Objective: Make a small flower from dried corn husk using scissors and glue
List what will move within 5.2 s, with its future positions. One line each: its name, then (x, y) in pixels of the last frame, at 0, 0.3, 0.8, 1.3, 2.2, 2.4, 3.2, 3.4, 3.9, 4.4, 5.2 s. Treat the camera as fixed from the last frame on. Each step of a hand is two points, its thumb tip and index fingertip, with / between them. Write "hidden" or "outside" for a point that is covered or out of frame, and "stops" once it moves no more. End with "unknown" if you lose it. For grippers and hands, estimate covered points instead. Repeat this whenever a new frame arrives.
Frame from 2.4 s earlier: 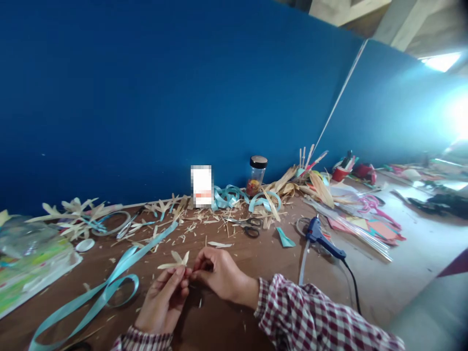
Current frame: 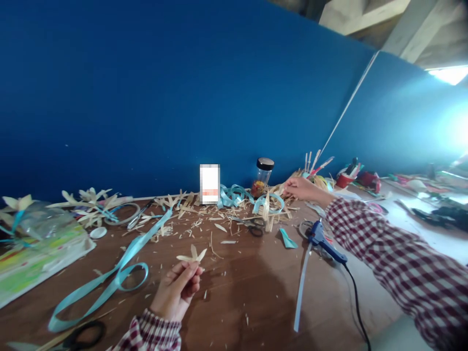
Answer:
small corn husk flower: (195, 257) (194, 257) (195, 258) (201, 260) (204, 261) (204, 262) (220, 235) (224, 232) (223, 236) (214, 246) (204, 249)
thin corn husk strip: (212, 246) (212, 246) hidden hidden hidden hidden hidden hidden hidden (228, 232) (212, 263)
left hand: (201, 266)/(195, 266) (199, 264)/(194, 268) (200, 263)/(193, 270) (204, 267)/(201, 272) (203, 267)/(203, 275) (204, 268)/(204, 276) (189, 253)/(197, 256) (198, 248)/(208, 253) (207, 240)/(212, 241) (216, 249)/(215, 254) (208, 254)/(204, 258)
right hand: (286, 188)/(283, 192) (247, 221)/(246, 223) (218, 243)/(218, 249) (207, 260)/(207, 267) (210, 262)/(212, 271) (210, 261)/(211, 271) (223, 239)/(225, 248) (229, 234)/(231, 242) (228, 238)/(228, 247) (220, 247)/(221, 255) (262, 268)/(260, 265)

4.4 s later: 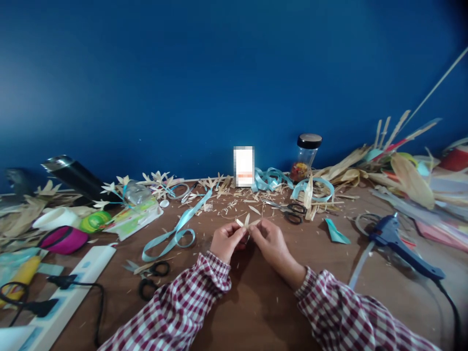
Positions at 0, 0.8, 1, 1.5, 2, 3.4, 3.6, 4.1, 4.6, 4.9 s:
small corn husk flower: (246, 224) (236, 225) stops
blue hot glue gun: (395, 240) (395, 240) (395, 240) (391, 236) (414, 227) (278, 242) stops
thin corn husk strip: (261, 214) (244, 238) (246, 237) (246, 238) (245, 240) hidden hidden hidden hidden hidden
left hand: (247, 227)/(247, 232) (239, 230)/(236, 234) (239, 231)/(237, 233) (240, 233)/(238, 235) (241, 233)/(239, 239) stops
right hand: (251, 226)/(252, 233) (295, 254)/(292, 251) (345, 263)/(342, 255) (399, 247)/(402, 237) (429, 237)/(419, 235) (282, 257)/(286, 273) (281, 258)/(286, 273) (281, 259)/(288, 273) (282, 254)/(286, 271) (281, 253)/(285, 272)

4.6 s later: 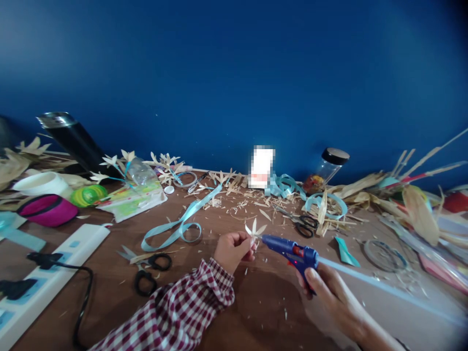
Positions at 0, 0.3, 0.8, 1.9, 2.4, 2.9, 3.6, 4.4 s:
small corn husk flower: (254, 232) (254, 232) (255, 232) (254, 232) (255, 232) (253, 231) (242, 219) (243, 223)
blue hot glue gun: (295, 254) (295, 254) (295, 253) (295, 255) (296, 255) (344, 251) (399, 260) (397, 265)
left hand: (258, 238)/(254, 245) (257, 238)/(254, 246) (257, 238)/(254, 246) (258, 238)/(255, 246) (257, 238)/(253, 245) (256, 237)/(252, 243) (248, 225)/(243, 229) (247, 229)/(244, 232)
right hand: (304, 270)/(303, 288) (303, 268)/(302, 289) (304, 269)/(303, 288) (304, 269)/(304, 288) (304, 270)/(304, 289) (352, 268)/(350, 253) (381, 262)/(380, 253) (274, 234)/(269, 233)

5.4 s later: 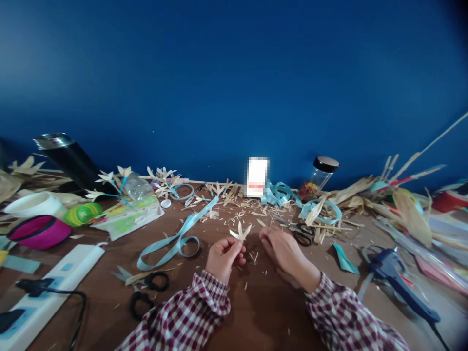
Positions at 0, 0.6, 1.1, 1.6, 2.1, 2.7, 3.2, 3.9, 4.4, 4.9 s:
right hand: (265, 239)/(263, 240) (262, 254)/(255, 255) (253, 245)/(251, 249) (244, 238)/(257, 241) stops

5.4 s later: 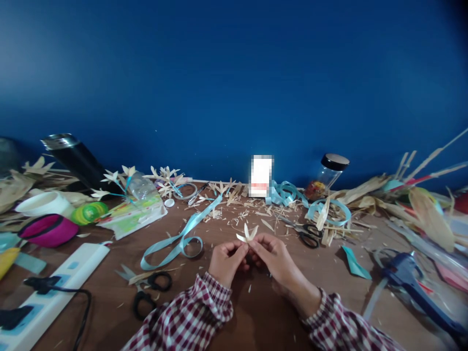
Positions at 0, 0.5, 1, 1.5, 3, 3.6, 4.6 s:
right hand: (250, 241)/(252, 248) (251, 241)/(254, 248) (252, 239)/(256, 247) (252, 240)/(254, 248) (253, 238)/(254, 237) (255, 235)/(256, 239) (251, 240)/(251, 246)

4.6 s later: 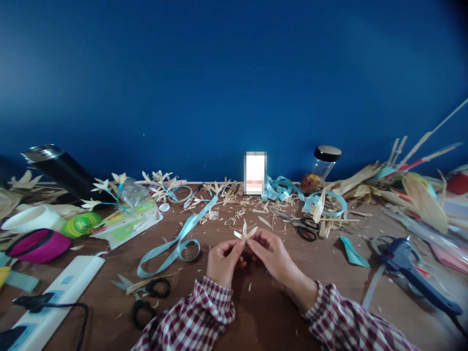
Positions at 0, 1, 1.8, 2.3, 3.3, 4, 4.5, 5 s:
blue hot glue gun: (404, 262) (404, 262) (404, 262) (404, 262) (404, 262) (414, 262) (408, 260) hidden
right hand: (247, 239)/(248, 245) (246, 241)/(245, 246) (247, 240)/(247, 245) (262, 229)/(259, 227) (310, 269)/(305, 271) (416, 290)/(410, 282) (433, 283)/(424, 267) unknown

